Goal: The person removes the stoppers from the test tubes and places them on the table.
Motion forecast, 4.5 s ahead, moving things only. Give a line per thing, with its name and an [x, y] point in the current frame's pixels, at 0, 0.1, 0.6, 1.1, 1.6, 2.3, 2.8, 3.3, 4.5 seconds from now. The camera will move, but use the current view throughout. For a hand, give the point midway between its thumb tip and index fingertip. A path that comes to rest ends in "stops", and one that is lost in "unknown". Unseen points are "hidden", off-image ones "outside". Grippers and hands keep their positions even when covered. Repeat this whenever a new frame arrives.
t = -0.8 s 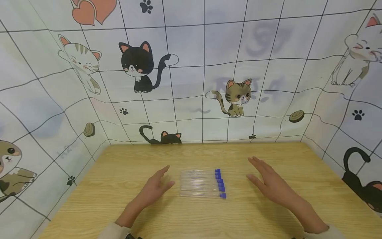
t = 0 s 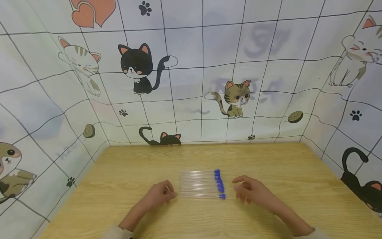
blue stopper: [222, 197] [222, 197] [222, 197] [222, 197] [224, 197] [226, 195] [227, 190] [226, 192] [228, 196]
left hand: [177, 193] [178, 194] [180, 193] [181, 194] [185, 197] [187, 195] [188, 193] [188, 194] [191, 198]
right hand: [237, 184] [234, 187] [230, 191] [228, 195] [227, 199] [228, 197] [228, 192] [228, 194] [228, 198]

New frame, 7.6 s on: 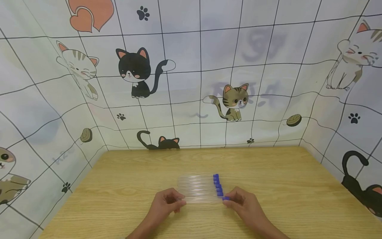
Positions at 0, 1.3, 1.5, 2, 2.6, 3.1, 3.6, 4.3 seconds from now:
clear test tube: [202, 199] [201, 201] [202, 200] [202, 200] [203, 200] [203, 201] [183, 186] [194, 197]
blue stopper: [226, 199] [224, 203] [225, 200] [226, 200] [228, 198] [227, 200] [246, 186] [237, 193]
left hand: [187, 201] [186, 199] [186, 201] [187, 201] [187, 203] [186, 202] [170, 190] [178, 199]
right hand: [227, 201] [226, 205] [227, 203] [228, 203] [229, 201] [229, 202] [247, 189] [239, 196]

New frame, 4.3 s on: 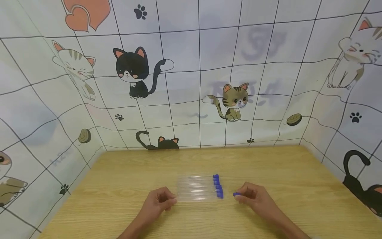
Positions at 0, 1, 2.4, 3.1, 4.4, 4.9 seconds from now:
clear test tube: [194, 199] [195, 207] [197, 211] stops
blue stopper: [237, 195] [230, 207] hidden [230, 209] stops
left hand: [178, 201] [181, 207] [184, 207] [180, 197] stops
right hand: [239, 197] [231, 209] [230, 205] [231, 196] [227, 193] [226, 196]

